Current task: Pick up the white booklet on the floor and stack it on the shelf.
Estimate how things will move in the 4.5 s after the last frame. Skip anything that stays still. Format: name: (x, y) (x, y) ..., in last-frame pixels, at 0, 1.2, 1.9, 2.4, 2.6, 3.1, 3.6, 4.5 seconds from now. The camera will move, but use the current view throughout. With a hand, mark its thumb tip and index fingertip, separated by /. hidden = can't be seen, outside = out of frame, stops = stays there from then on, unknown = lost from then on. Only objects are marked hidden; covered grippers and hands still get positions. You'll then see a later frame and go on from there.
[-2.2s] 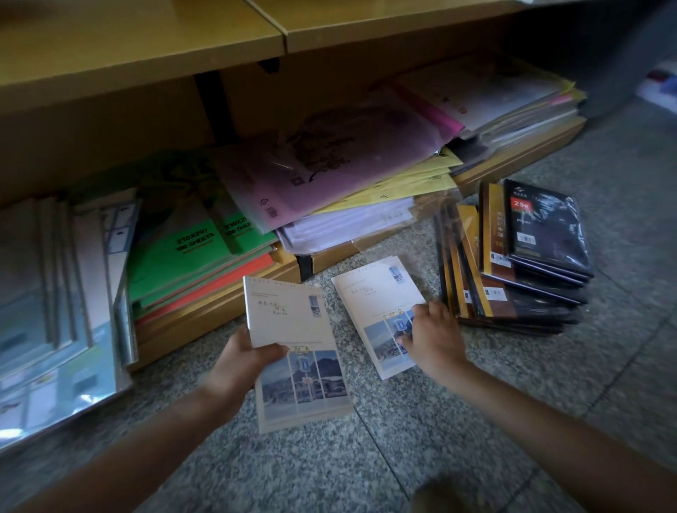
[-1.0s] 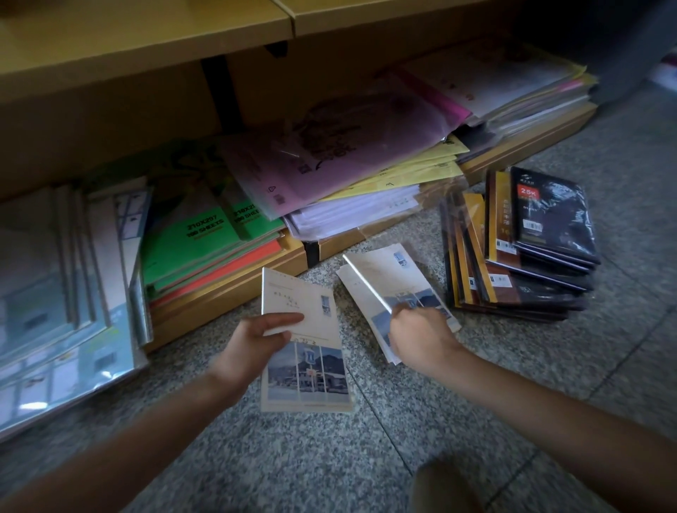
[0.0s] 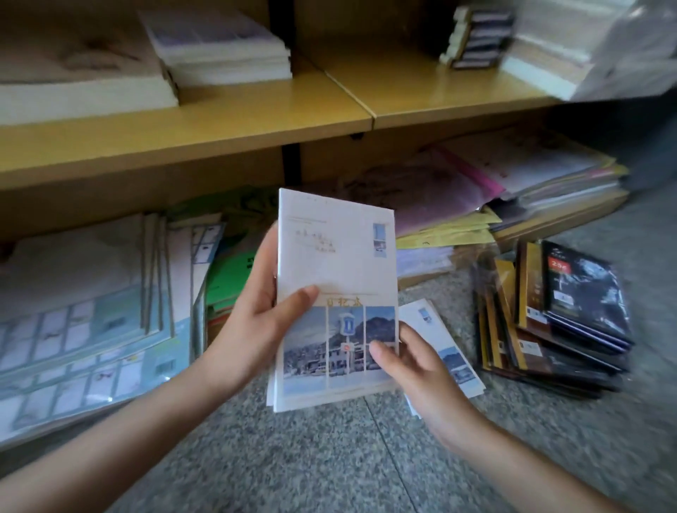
white booklet with blue photo: (336, 299) (195, 23) (190, 20) (200, 21) stops
white booklet with blue photo: (439, 349) (439, 349) (439, 349) (439, 349) (439, 349) (426, 336) (403, 310) (347, 322)
white booklet with blue photo: hidden hidden hidden hidden hidden hidden (444, 331) (421, 352)
left hand: (319, 286)/(304, 217) (120, 85)/(128, 51) (140, 99)/(158, 76) (330, 323)/(349, 325) (341, 361)/(357, 365) (384, 348)/(400, 355) (372, 350)/(365, 346) (323, 335)/(323, 328)
right hand: (370, 342)/(365, 329) (246, 53)/(224, 18) (210, 88)/(173, 67) (405, 300)/(392, 305) (429, 376)/(439, 349) (422, 377)/(460, 345) (409, 338)/(408, 327) (413, 366)/(464, 339)

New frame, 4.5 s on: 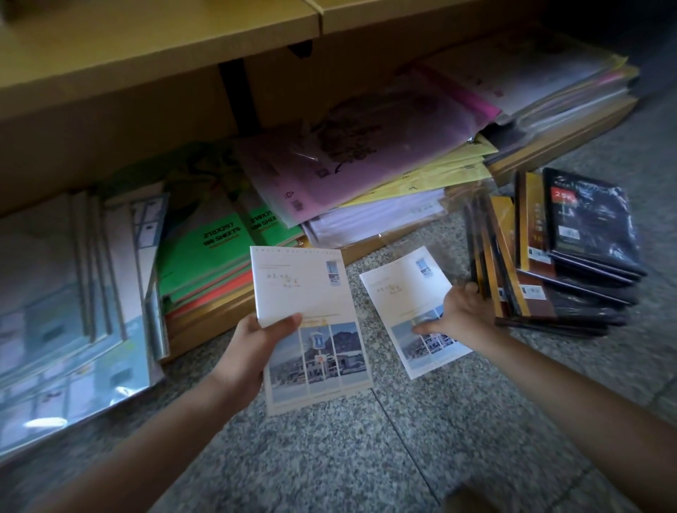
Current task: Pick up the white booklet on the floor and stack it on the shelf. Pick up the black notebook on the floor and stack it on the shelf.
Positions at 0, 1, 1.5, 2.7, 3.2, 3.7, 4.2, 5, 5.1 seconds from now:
white booklet with blue photo: (310, 328) (253, 385) (110, 410) hidden hidden hidden hidden hidden hidden
white booklet with blue photo: (416, 312) (359, 321) (311, 346) outside outside outside stops
left hand: (301, 316)/(301, 306) (264, 304)/(298, 302) (295, 370)/(288, 317) outside outside (58, 134)/(102, 133) (419, 378)/(433, 378) (510, 285)/(520, 292) (511, 275)/(526, 279)
right hand: (408, 329)/(462, 292) (390, 306)/(392, 306) (347, 347)/(365, 286) outside outside outside (519, 339)/(495, 324) (610, 239)/(620, 254) (602, 251)/(609, 254)

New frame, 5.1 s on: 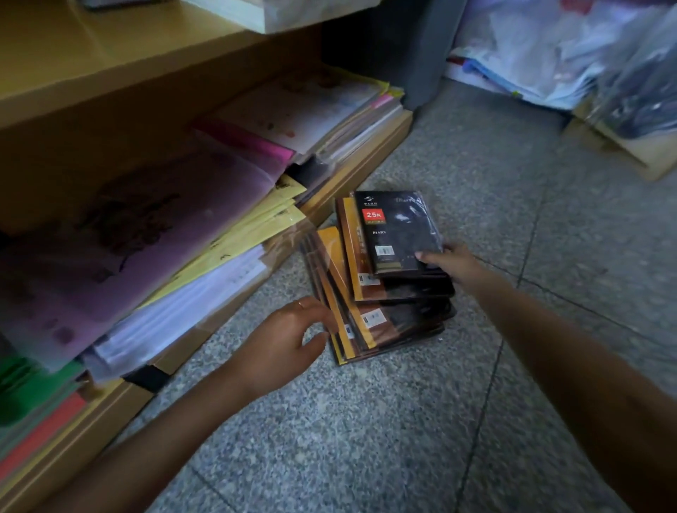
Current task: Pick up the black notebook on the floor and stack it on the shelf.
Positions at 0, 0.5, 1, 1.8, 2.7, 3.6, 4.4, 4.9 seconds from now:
black 25K diaries with red label: (400, 232) (395, 251) (371, 285) (246, 432) outside stops
black notebook with orange stripe: (389, 282) (349, 263) (379, 218) (374, 269) (390, 257) (262, 340) (30, 171) outside
left hand: (327, 331)/(340, 330) (352, 292)/(343, 273) (366, 316)/(336, 294) (227, 445)/(219, 429) (277, 370)/(297, 365) outside/(208, 488) unknown
right hand: (414, 258)/(423, 256) (416, 286)/(427, 268) (393, 318)/(409, 289) (346, 331)/(362, 277) (375, 297)/(375, 267) (370, 350)/(370, 317) outside/(7, 144) (107, 112)/(90, 52)

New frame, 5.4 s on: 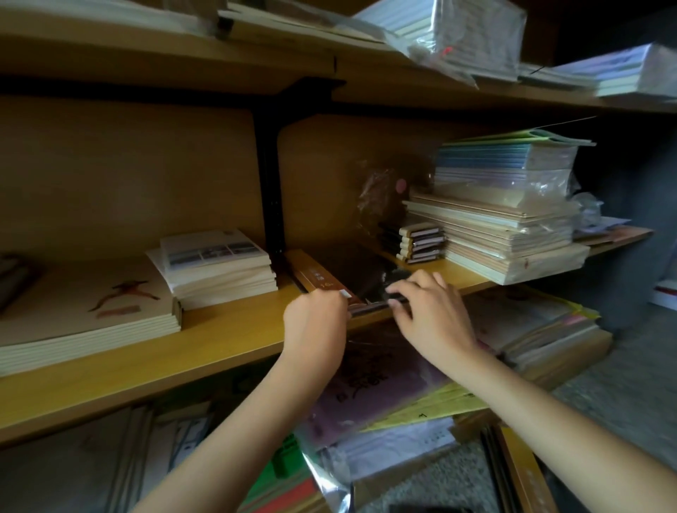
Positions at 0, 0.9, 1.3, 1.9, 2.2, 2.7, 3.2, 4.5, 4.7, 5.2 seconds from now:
black notebook with orange stripe: (349, 277) (355, 268) (351, 273) (338, 270) stops
black notebook with orange stripe: (540, 476) (540, 476) (540, 476) (540, 476) (540, 476) (540, 476) (626, 496) outside outside (464, 315)
left hand: (344, 300)/(336, 299) (342, 297)/(347, 293) (328, 300)/(329, 296) (300, 301)/(304, 295) (365, 314)/(370, 296) outside outside outside outside (425, 345)/(424, 313)
right hand: (390, 296)/(387, 284) (366, 313)/(374, 277) (359, 340)/(361, 287) (353, 338)/(343, 284) (397, 341)/(389, 329) outside outside outside outside (563, 321)/(537, 296)

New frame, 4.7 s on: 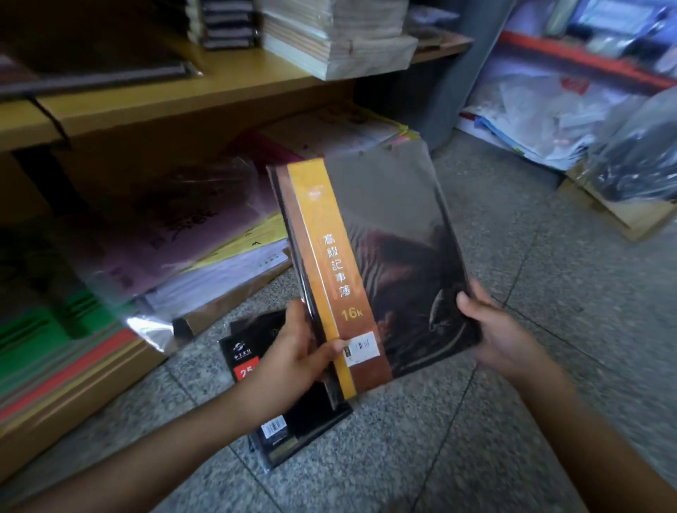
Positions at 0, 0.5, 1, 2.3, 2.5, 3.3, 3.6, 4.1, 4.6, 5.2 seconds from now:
black notebook with orange stripe: (376, 270) (176, 13) (59, 49) (6, 15) (70, 48) stops
black notebook with orange stripe: hidden (162, 216) (162, 216) (162, 216) (162, 216) (162, 216) (356, 246) (345, 235) (347, 240) outside
left hand: (347, 335)/(328, 312) (154, 120)/(132, 54) outside/(11, 50) outside (25, 131)/(45, 130) (289, 337)/(302, 340) (292, 343)/(305, 347) (288, 332)/(300, 338) (304, 347)/(303, 336) (351, 243)/(325, 206)
right hand: (451, 297)/(436, 267) (359, 89)/(333, 53) (219, 46)/(210, 46) (33, 51)/(85, 25) (113, 69)/(115, 27) (384, 313)/(421, 320) (379, 323)/(408, 321) (393, 304)/(409, 306) (400, 282)/(396, 272) (530, 171)/(466, 134)

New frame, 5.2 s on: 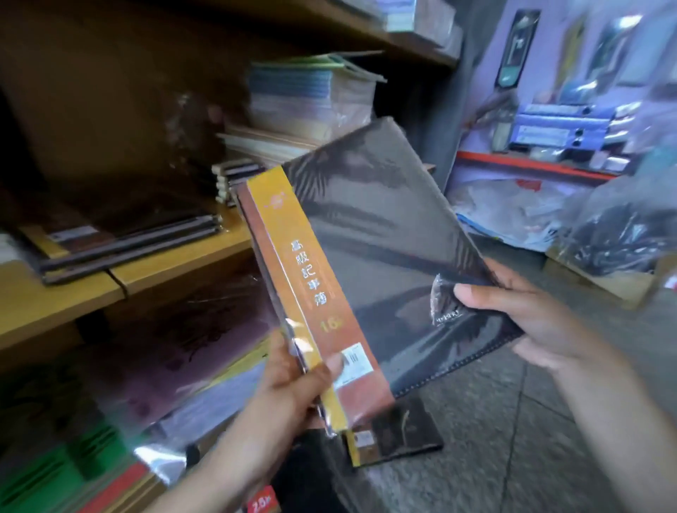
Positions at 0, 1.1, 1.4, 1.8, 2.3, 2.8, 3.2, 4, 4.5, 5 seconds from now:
black notebook with orange stripe: (376, 270) (143, 212) (141, 207) (135, 204) (131, 197) stops
black notebook with orange stripe: (394, 434) (394, 434) (394, 434) (394, 434) (394, 434) (372, 391) (370, 391) (384, 379) (357, 385) hidden
left hand: (350, 364)/(327, 331) (105, 226)/(84, 217) (55, 239)/(38, 216) (48, 252)/(45, 220) (291, 406)/(293, 403) (312, 437)/(313, 442) (317, 466)/(319, 475) (335, 458)/(313, 411) (341, 436)/(325, 386) (195, 333)/(158, 270)
right hand: (470, 305)/(428, 267) (220, 199)/(212, 187) (191, 206)/(196, 191) (201, 203)/(213, 189) (368, 356)/(361, 351) (388, 428)/(428, 430) (390, 434)/(426, 420) (428, 405)/(416, 400) (432, 394)/(401, 371) (296, 260)/(282, 239)

